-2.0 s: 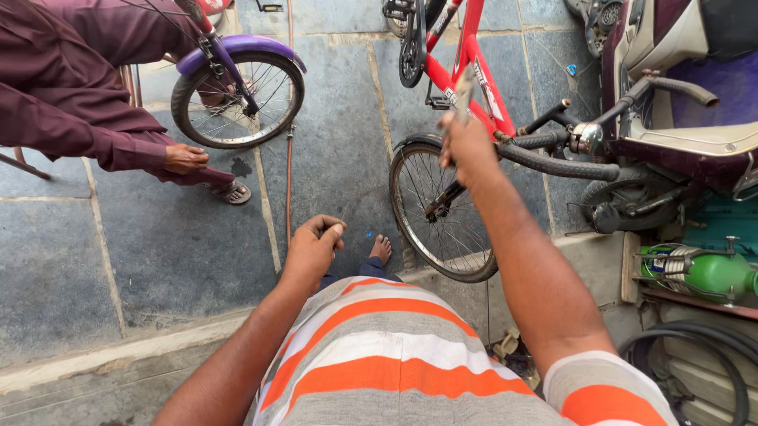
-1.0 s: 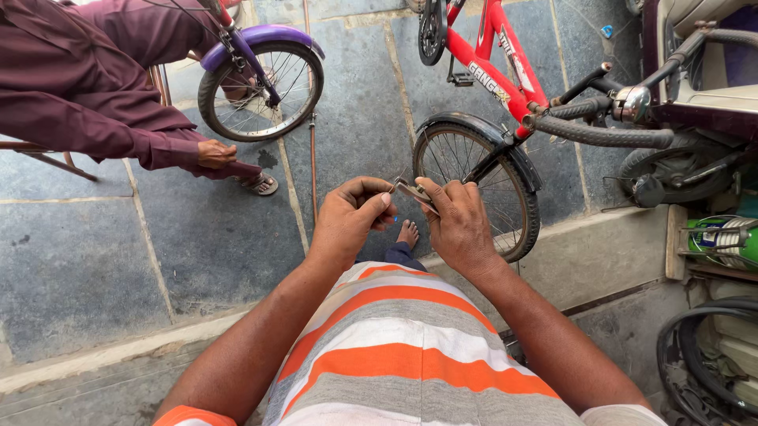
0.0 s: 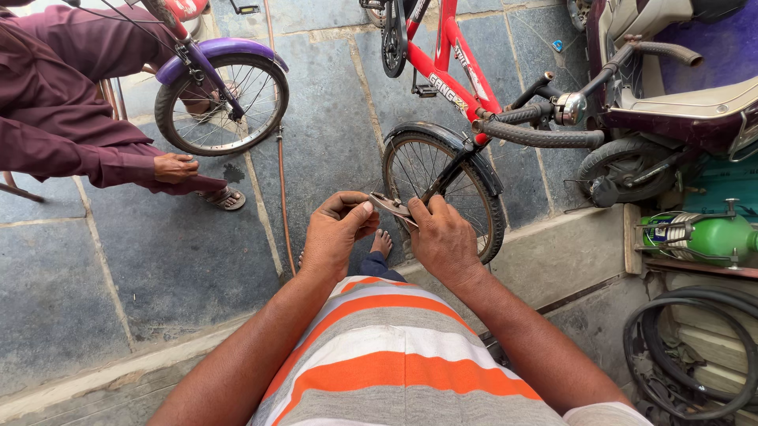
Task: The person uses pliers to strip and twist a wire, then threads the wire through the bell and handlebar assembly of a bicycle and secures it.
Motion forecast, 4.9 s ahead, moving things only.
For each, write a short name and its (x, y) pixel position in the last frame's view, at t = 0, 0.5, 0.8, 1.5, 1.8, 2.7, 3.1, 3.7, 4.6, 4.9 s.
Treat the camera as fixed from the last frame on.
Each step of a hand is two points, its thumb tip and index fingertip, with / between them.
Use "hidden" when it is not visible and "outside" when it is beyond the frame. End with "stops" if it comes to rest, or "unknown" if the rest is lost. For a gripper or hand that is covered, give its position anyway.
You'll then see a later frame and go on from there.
metal pliers: (394, 209) (401, 220) (402, 220) (423, 194) (467, 176) (562, 234) (484, 191) (474, 155) (492, 154) (496, 151)
thin steel cable wire: (371, 201) (377, 207) (378, 205) (393, 215) (404, 214) (442, 242) (451, 210) (451, 183) hidden hidden
left hand: (367, 205)/(369, 202) (377, 216)/(377, 213) (376, 214)/(378, 211) (386, 220)/(387, 221) (382, 232)/(383, 232) (348, 258)/(343, 256) (448, 218)/(442, 206) (450, 189)/(444, 191) (450, 183)/(447, 186) (456, 183)/(449, 181)
right hand: (411, 225)/(414, 206) (405, 228)/(424, 233) (406, 227)/(424, 229) (399, 215)/(398, 210) (440, 184)/(437, 194) (546, 223)/(540, 226) (461, 190)/(457, 193) (454, 161)/(449, 168) (465, 163)/(463, 164) (470, 163)/(471, 159)

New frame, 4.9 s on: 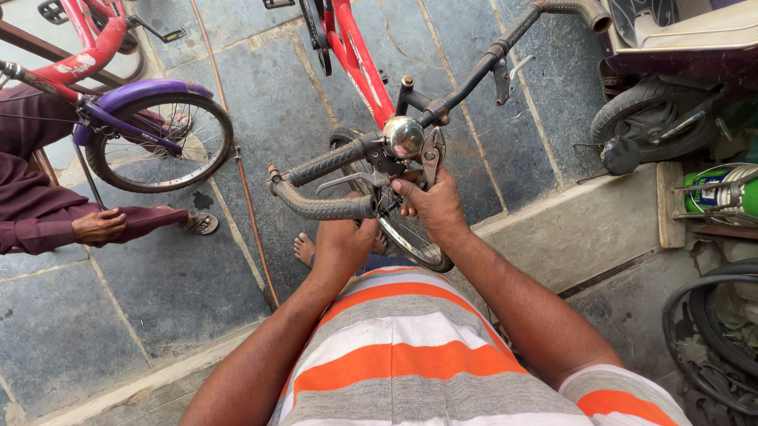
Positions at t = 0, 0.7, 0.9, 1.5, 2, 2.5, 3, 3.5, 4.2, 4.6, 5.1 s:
metal pliers: (431, 160) (432, 158) (430, 155) (426, 157) (424, 159) (424, 161) (432, 158) (436, 156) (458, 127) (430, 139) (430, 145)
red bicycle with chrome bell: (383, 110) (383, 110) (383, 110) (383, 110) (383, 110) (383, 110) (383, 110) (383, 110) (383, 110) (383, 110) (415, 122)
left hand: (375, 212)/(371, 209) (369, 213)/(368, 209) (374, 212)/(371, 212) (379, 204)/(376, 198) (374, 205)/(370, 205) (372, 196)/(369, 197) (375, 205)/(373, 207) (380, 208)/(378, 208) (404, 213)/(396, 210) (391, 209)/(393, 208) (369, 182)/(386, 193)
right hand: (394, 184)/(405, 173) (398, 179)/(407, 171) (394, 182)/(406, 172) (389, 183)/(402, 174) (389, 185)/(400, 174) (398, 177)/(400, 172) (409, 168)/(406, 172) (413, 174)/(409, 173) (437, 139)/(434, 151) (413, 159)/(412, 161) (413, 161)/(410, 167)

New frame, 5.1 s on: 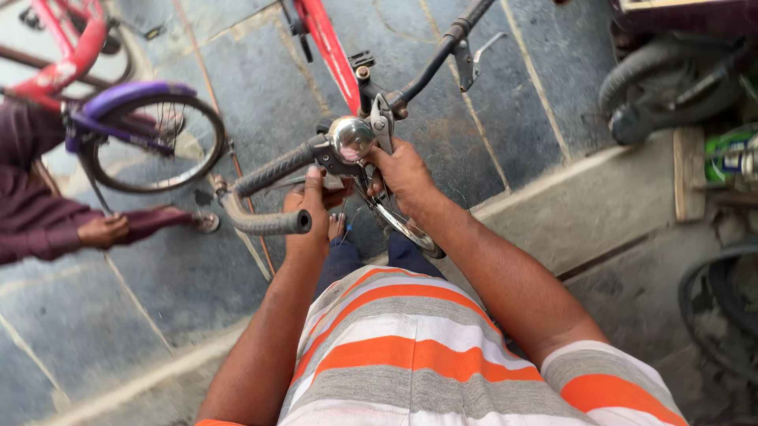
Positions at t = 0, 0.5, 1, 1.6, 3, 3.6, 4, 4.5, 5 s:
metal pliers: (381, 128) (506, 174) (636, 244) (653, 239) (292, 191) (307, 186) (318, 136) (314, 132) (331, 129)
thin steel cable wire: hidden (421, 156) (457, 166) hidden hidden hidden (298, 157) (300, 155) (308, 150)
red bicycle with chrome bell: (353, 106) (349, 103) (350, 106) (235, 111) stops
left hand: (316, 173)/(339, 182) (310, 158)/(338, 172) (280, 114)/(296, 142) (318, 176)/(325, 169) (283, 161)/(283, 160) (278, 161)/(279, 160) (278, 160)/(279, 156) (276, 158)/(279, 154) (272, 163)/(273, 159)
right hand: (363, 146)/(364, 152) (491, 164)/(482, 167) (624, 225)/(610, 225) (622, 224)/(621, 213) (310, 190)/(285, 178) (316, 188)/(292, 176) (310, 144)/(305, 130) (307, 142)/(306, 127) (323, 134)/(332, 126)

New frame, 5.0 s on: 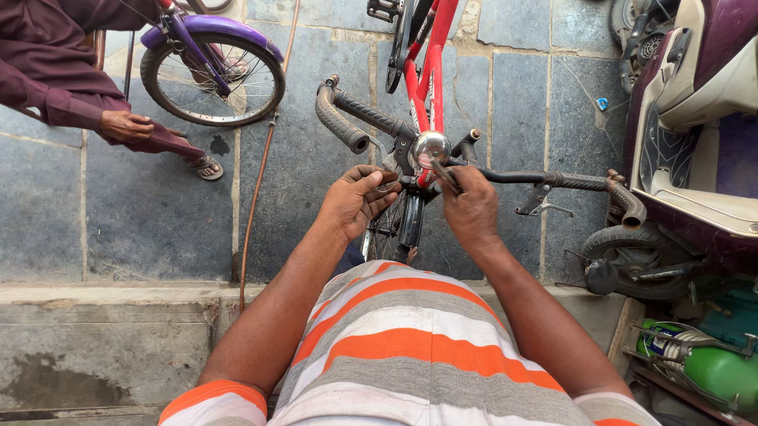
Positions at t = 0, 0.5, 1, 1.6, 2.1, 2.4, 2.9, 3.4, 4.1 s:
metal pliers: (445, 176) (493, 188) (482, 198) (473, 195) (459, 193) (440, 187) (446, 195) (444, 198) (452, 193)
thin steel cable wire: (415, 181) (451, 186) (448, 191) (439, 191) (425, 187) hidden hidden hidden hidden
left hand: (376, 175)/(377, 172) (387, 182)/(388, 181) (396, 181)/(397, 179) (392, 184)/(394, 180) (394, 184)/(396, 181) (395, 183)/(394, 185) (381, 189)/(377, 182) (397, 212)/(400, 175) (391, 212)/(398, 168)
right hand: (439, 177)/(445, 175) (487, 194)/(497, 196) (482, 208)/(490, 208) (474, 206)/(482, 200) (454, 201)/(461, 192) (432, 192)/(434, 186) (449, 199)/(446, 187) (445, 199)/(447, 192) (445, 192)/(451, 193)

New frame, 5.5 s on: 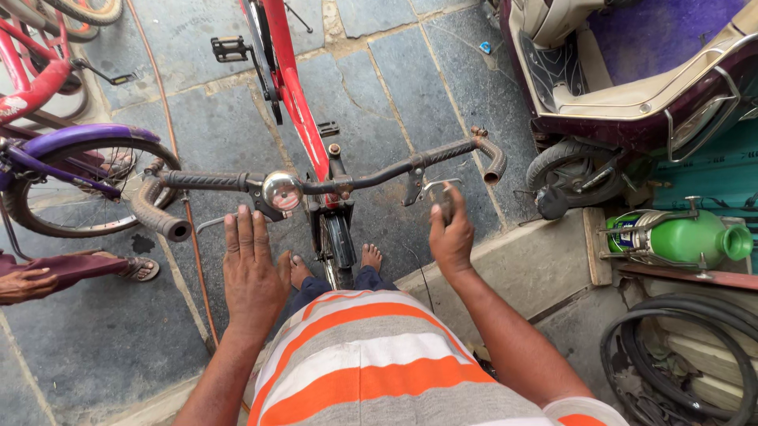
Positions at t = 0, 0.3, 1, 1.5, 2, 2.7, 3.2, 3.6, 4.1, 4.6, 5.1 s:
metal pliers: (443, 202) (465, 188) (477, 190) (474, 188) (411, 237) (305, 214) (314, 206) (314, 206) (294, 222) (342, 207) (429, 221)
thin steel cable wire: (361, 207) (369, 202) hidden hidden hidden hidden hidden hidden hidden (313, 207) (365, 218)
left hand: (288, 256)/(256, 215) (290, 255)/(257, 216) (295, 253)/(261, 213) (298, 253)/(261, 212) (288, 252)/(260, 214) (282, 225)/(279, 203) (289, 231)/(283, 206) (269, 238)/(284, 210) (276, 240)/(278, 209) (280, 234)/(277, 203) (280, 236)/(273, 197)
right hand: (436, 208)/(450, 182) (451, 190)/(462, 173) (461, 187)/(460, 180) (461, 190)/(459, 184) (399, 233)/(394, 224) (305, 212)/(306, 203) (307, 211)/(317, 203) (304, 209)/(315, 205) (304, 222)/(287, 208) (340, 207)/(347, 202) (425, 231)/(435, 234)

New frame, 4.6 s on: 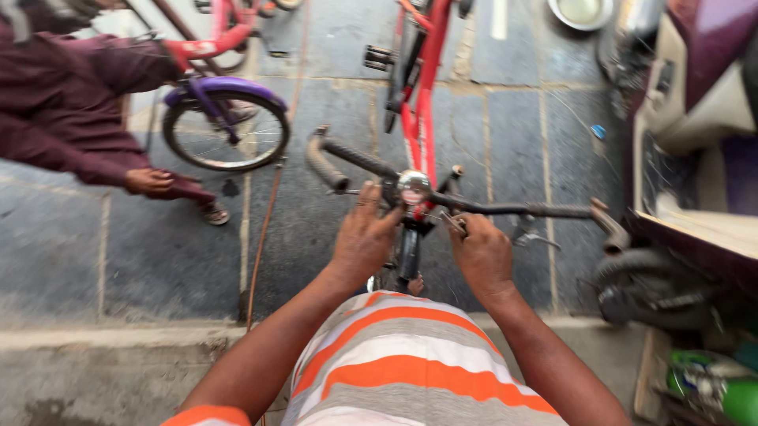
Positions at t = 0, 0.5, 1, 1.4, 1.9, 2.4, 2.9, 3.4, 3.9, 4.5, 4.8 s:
metal pliers: (454, 225) (508, 271) (518, 266) (513, 265) (547, 268) (473, 256) (427, 233) (429, 244) (487, 271) (513, 308) (443, 279)
thin steel cable wire: (429, 215) (449, 246) (449, 241) (450, 237) (450, 231) (428, 225) (411, 220) (418, 228) (443, 240) hidden hidden
left hand: (393, 227)/(404, 201) (390, 229)/(400, 195) (394, 237)/(398, 201) (382, 247)/(373, 203) (388, 247)/(380, 209) (379, 223)/(379, 211) (383, 207)/(387, 206) (386, 208)/(392, 206) (382, 216)/(387, 216) (385, 228)/(388, 228) (378, 242)/(381, 239)
right hand: (452, 224)/(460, 223) (502, 279)/(509, 286) (509, 257)/(515, 246) (501, 255)/(506, 244) (537, 251)/(527, 242) (463, 246)/(462, 233) (428, 236)/(425, 225) (439, 241)/(438, 230) (485, 269)/(488, 264) (509, 302)/(513, 303) (435, 287)/(441, 288)

